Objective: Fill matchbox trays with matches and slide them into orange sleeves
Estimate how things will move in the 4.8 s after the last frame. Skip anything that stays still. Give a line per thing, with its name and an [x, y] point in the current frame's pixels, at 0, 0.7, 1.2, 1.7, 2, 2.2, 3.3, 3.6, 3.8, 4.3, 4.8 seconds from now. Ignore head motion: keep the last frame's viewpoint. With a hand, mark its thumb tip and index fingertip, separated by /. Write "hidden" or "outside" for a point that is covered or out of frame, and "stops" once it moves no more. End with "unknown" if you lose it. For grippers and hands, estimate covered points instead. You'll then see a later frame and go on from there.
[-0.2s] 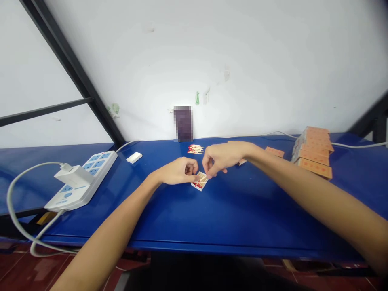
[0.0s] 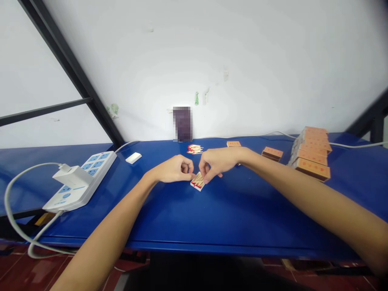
left hand: [197, 179]/[190, 178] [202, 181]/[196, 178] [200, 173]/[197, 175] [199, 175]/[196, 171] [199, 174]/[197, 171] [198, 174]/[198, 173] [191, 156]/[187, 167] [186, 154]/[182, 166] [185, 158]/[187, 153] stops
right hand: [206, 185]/[209, 182] [204, 182]/[203, 178] [201, 175]/[205, 174] [208, 180]/[202, 169] [208, 180]/[205, 174] [207, 179]/[205, 174] [205, 164]/[203, 163] [202, 157]/[200, 152] [201, 156]/[198, 154] [201, 157]/[199, 155] [200, 157]/[199, 158]

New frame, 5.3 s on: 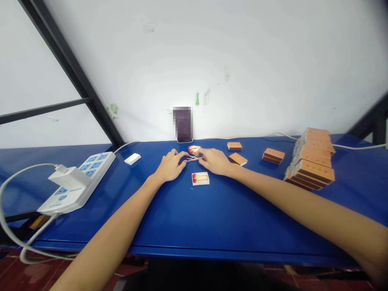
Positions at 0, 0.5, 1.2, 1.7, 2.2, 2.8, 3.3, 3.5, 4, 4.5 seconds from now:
small bunch of matches: [192, 159] [191, 159] [191, 161] [197, 176] [196, 177] [200, 176] [199, 177] hidden hidden hidden
left hand: [186, 160]/[189, 155] [186, 160]/[190, 157] [186, 161]/[185, 165] [183, 164]/[184, 167] [186, 163]/[184, 167] [201, 176]/[194, 181] [199, 172]/[199, 173] [198, 177]/[200, 171] [199, 178]/[199, 177] [199, 174]/[200, 178]
right hand: [200, 159]/[197, 157] [199, 158]/[196, 158] [198, 159]/[197, 158] [205, 177]/[208, 178] [199, 180]/[206, 182] [202, 173]/[205, 172] [206, 180]/[209, 182] [202, 177]/[210, 176] [203, 180]/[207, 177] [202, 181]/[206, 177]

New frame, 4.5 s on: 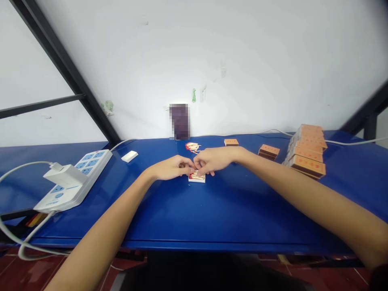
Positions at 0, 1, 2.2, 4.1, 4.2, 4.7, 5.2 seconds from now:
white matchbox tray with matches: [197, 177] [197, 177] [194, 167] hidden hidden hidden hidden
empty white matchbox tray: [130, 156] [130, 156] [130, 156] [148, 149] [148, 149] [193, 173] [190, 175]
orange matchbox sleeve: hidden hidden [211, 169] [269, 147] stops
left hand: [196, 171]/[197, 174] [196, 176]/[196, 175] [197, 175]/[190, 168] [147, 147]/[145, 147] [150, 148]/[148, 147] [195, 163]/[194, 159] [170, 146]/[171, 153]
right hand: [199, 177]/[203, 174] [199, 184]/[202, 174] [211, 175]/[199, 162] unknown

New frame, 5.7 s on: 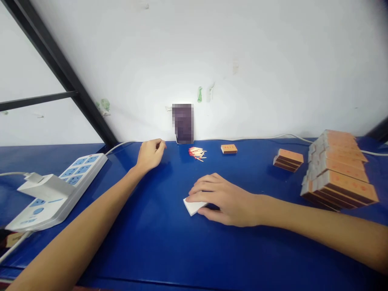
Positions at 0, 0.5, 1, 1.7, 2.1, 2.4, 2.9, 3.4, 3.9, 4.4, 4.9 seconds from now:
empty white matchbox tray: [194, 205] [262, 184] [209, 195] [203, 208] stops
pile of red-tipped matches: [197, 153] [197, 153] [197, 153] [203, 164] [201, 170] [197, 170] stops
left hand: [163, 143]/[166, 150] [156, 134]/[156, 142] [187, 153]/[188, 149] [204, 165]/[208, 165] [199, 169]/[206, 165] [190, 164]/[198, 160] [175, 165]/[184, 171] [184, 171]/[189, 176] [185, 172]/[190, 176] [191, 184]/[189, 187] [178, 181]/[178, 183]
right hand: [204, 211]/[187, 206] [262, 180]/[250, 170] [214, 204]/[220, 198] [211, 192]/[202, 182] [207, 167]/[204, 170] [218, 158]/[214, 158] [215, 164]/[210, 162] [210, 177]/[206, 177] [207, 179]/[206, 181] stops

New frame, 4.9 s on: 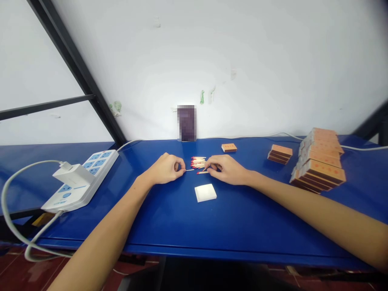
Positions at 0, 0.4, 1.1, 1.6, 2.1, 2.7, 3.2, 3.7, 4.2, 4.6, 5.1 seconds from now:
left hand: [183, 171]/[184, 174] [192, 171]/[192, 173] [192, 170]/[192, 173] [196, 169]/[195, 172] [195, 172]/[197, 174] [192, 173]/[197, 174] [194, 172]/[196, 175] [191, 174]/[197, 175] [190, 170]/[195, 171] stops
right hand: [211, 170]/[207, 171] [211, 169]/[208, 170] [212, 170]/[204, 172] [210, 172]/[197, 172] [208, 174]/[207, 175] [208, 173]/[203, 172] [208, 173]/[208, 174] [208, 173]/[209, 175] [209, 171]/[206, 168] [209, 170]/[204, 170] [208, 172]/[202, 171]

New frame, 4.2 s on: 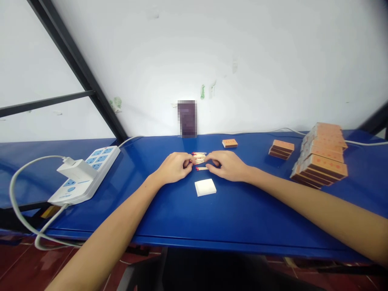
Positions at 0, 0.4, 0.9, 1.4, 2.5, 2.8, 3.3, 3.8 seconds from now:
right hand: [209, 166]/[206, 164] [210, 166]/[204, 166] [208, 167]/[202, 167] [209, 166]/[202, 165] [210, 170]/[199, 171] [211, 168]/[198, 165] [210, 168]/[202, 168] [208, 167]/[199, 162]

